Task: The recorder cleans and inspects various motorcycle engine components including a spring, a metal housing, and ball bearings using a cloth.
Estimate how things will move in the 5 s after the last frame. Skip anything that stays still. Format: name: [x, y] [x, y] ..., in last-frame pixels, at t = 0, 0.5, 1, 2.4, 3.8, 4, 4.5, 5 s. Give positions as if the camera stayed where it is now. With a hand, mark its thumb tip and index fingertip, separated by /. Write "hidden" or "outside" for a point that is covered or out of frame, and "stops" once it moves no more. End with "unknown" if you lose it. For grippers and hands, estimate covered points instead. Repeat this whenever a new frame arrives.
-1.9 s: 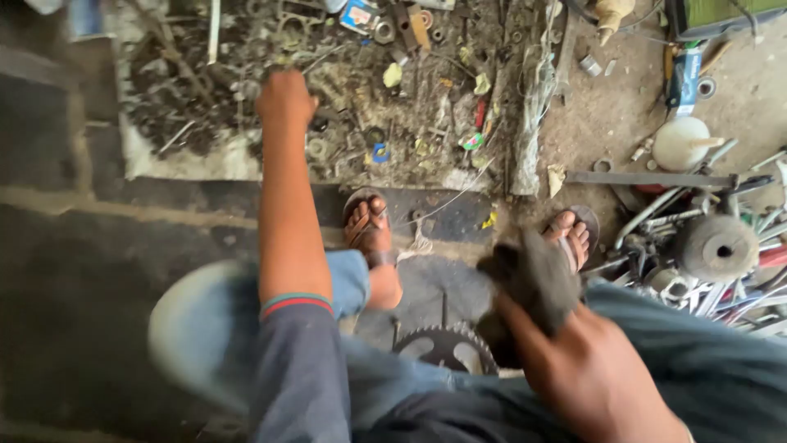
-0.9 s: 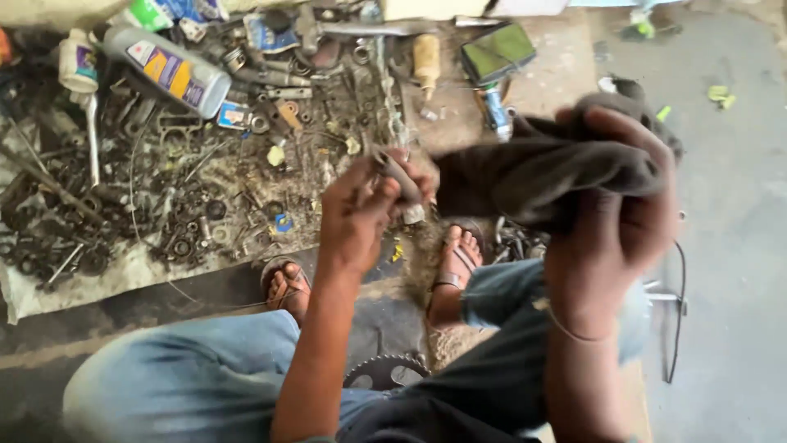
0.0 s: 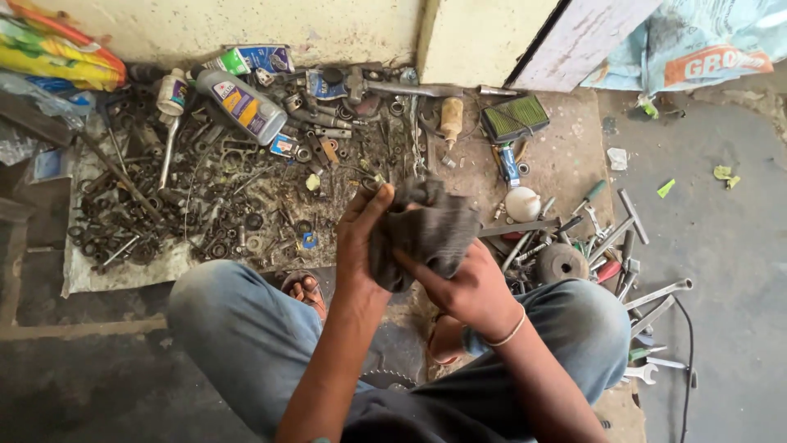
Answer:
dark grey cloth: [427, 231] [453, 205] [413, 217] [398, 261] [407, 276] [400, 261] [383, 326] [414, 247]
metal coil spring: [376, 185] [398, 199] [372, 181] [368, 215] [367, 224] [372, 229] hidden hidden
left hand: [382, 189]/[387, 188] [403, 211]/[409, 184] [370, 187]/[370, 192] [353, 191]/[349, 195] [338, 204]/[345, 195] [370, 188]/[378, 197] [283, 127]/[307, 148] [320, 165]/[338, 173]
right hand: [428, 276]/[396, 250] [450, 223]/[437, 192] [405, 253]/[379, 227] [403, 265]/[391, 245] [403, 268]/[387, 264] [403, 258]/[383, 251] [416, 286]/[407, 285] [421, 226]/[403, 214]

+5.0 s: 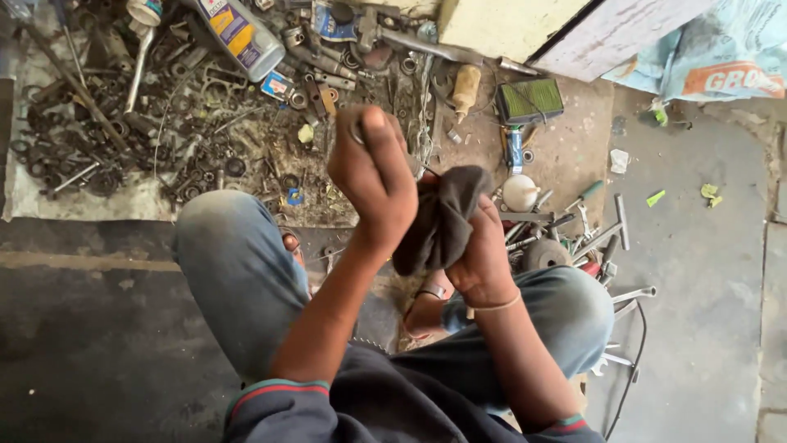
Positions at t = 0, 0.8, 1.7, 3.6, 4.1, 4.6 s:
dark grey cloth: [443, 219] [546, 198] [468, 203] hidden [372, 273] [415, 260]
metal coil spring: hidden [395, 187] [429, 203] hidden hidden hidden
left hand: [368, 110]/[384, 123] [380, 173]/[402, 155] [424, 212]/[406, 220] [662, 223]/[677, 200] [379, 77]/[371, 55] [313, 109]/[295, 101]
right hand: [455, 197]/[437, 181] [570, 167]/[553, 160] [462, 213]/[454, 195] unknown

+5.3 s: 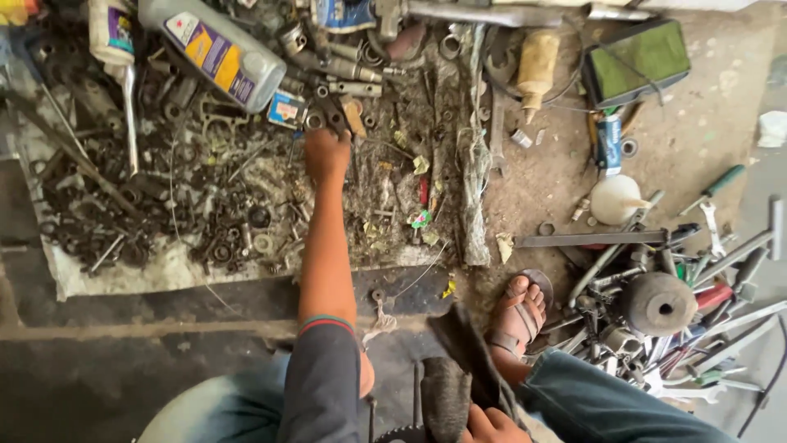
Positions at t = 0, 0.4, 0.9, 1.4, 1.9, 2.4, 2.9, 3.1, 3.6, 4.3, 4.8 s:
dark grey cloth: [457, 375] [467, 391] [537, 435] outside outside outside outside outside outside outside outside
metal bracket with hole: [337, 117] [333, 123] [439, 118] [503, 289] [485, 267] [470, 249] [458, 234] [467, 239] [491, 362] [475, 328] [464, 303]
left hand: [346, 129]/[336, 141] [340, 140]/[332, 153] [459, 229]/[461, 193] outside [532, 421]/[543, 402] [480, 391]/[477, 365] [455, 355]/[476, 343] [463, 356]/[484, 349] outside outside/[538, 434] [454, 413]/[484, 392]
right hand: outside/[479, 430] [496, 427]/[488, 409] outside outside outside outside outside outside outside outside outside

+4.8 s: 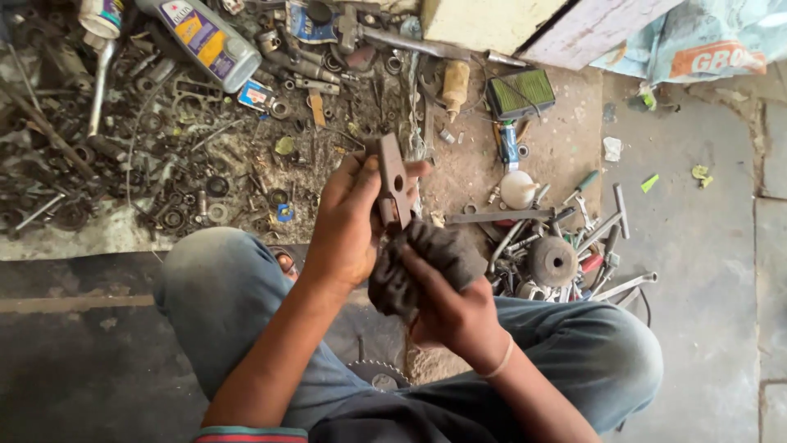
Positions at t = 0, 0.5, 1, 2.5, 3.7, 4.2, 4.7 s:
dark grey cloth: [424, 268] [462, 242] [501, 215] [470, 183] [468, 231] [460, 273] [498, 251]
metal bracket with hole: [393, 182] [383, 174] [417, 189] hidden [417, 173] [441, 228] [418, 203]
left hand: [375, 163]/[396, 157] [373, 160]/[379, 157] [402, 184]/[402, 175] [429, 230]/[436, 186] [403, 189]/[400, 150] [431, 246]/[429, 190] [399, 223]/[406, 184]
right hand: [415, 281]/[407, 243] [482, 234]/[469, 214] [526, 203]/[516, 192] [469, 211]/[460, 159] [470, 231]/[468, 192] [472, 248]/[448, 233] [454, 281]/[454, 258]

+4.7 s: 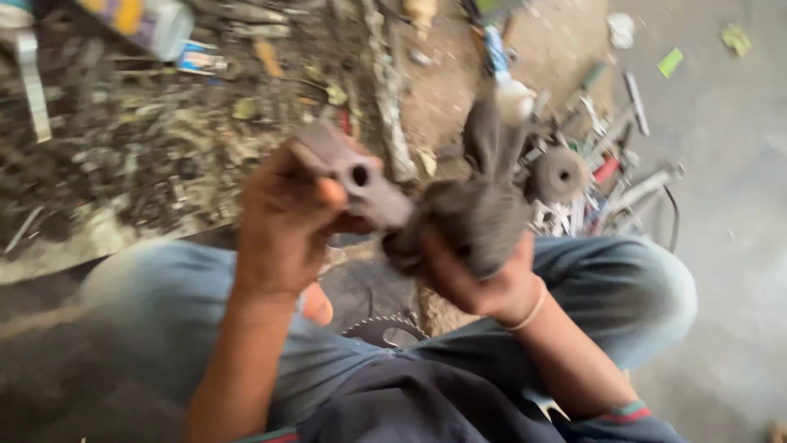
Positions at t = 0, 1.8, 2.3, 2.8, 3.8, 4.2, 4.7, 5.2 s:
dark grey cloth: [473, 209] hidden hidden [425, 265] [522, 168] [533, 158] [504, 128] [454, 168]
metal bracket with hole: [352, 175] [606, 116] stops
cylindrical metal bearing: hidden hidden [271, 108] [313, 38] [383, 170] [412, 179] [414, 163] [379, 162]
left hand: [335, 203]/[347, 150] [280, 125]/[267, 141] [278, 110]/[255, 88] [314, 55]/[305, 23] [393, 205]/[384, 131] [391, 201]/[405, 136] [408, 198]/[417, 143] [375, 176]/[383, 143]

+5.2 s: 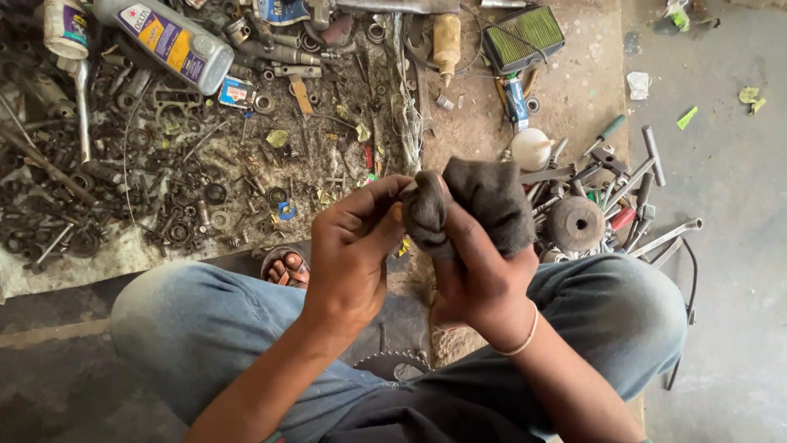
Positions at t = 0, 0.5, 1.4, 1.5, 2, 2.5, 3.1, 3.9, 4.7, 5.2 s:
dark grey cloth: [473, 207] [481, 230] [528, 218] [523, 219] [467, 236] [668, 283] [569, 168] [429, 210] [427, 236] [452, 225]
cylindrical metal bearing: [408, 197] [421, 195] [450, 219] [446, 220] [422, 198] [451, 207] hidden hidden hidden hidden
left hand: [404, 209]/[412, 181] [411, 212]/[411, 156] [438, 246]/[445, 210] [442, 245]/[450, 209] [420, 215]/[421, 190] [443, 207]/[448, 199] [425, 218]/[433, 195] [408, 217]/[407, 203] [375, 196]/[387, 180] [390, 225]/[408, 196]
right hand: [432, 224]/[434, 184] [444, 250]/[448, 214] [484, 235]/[490, 196] [483, 235]/[487, 197] [431, 259]/[435, 238] [696, 195]/[653, 128] [644, 147]/[589, 98] [402, 219]/[400, 181] [402, 253]/[389, 226] [433, 254]/[423, 209]

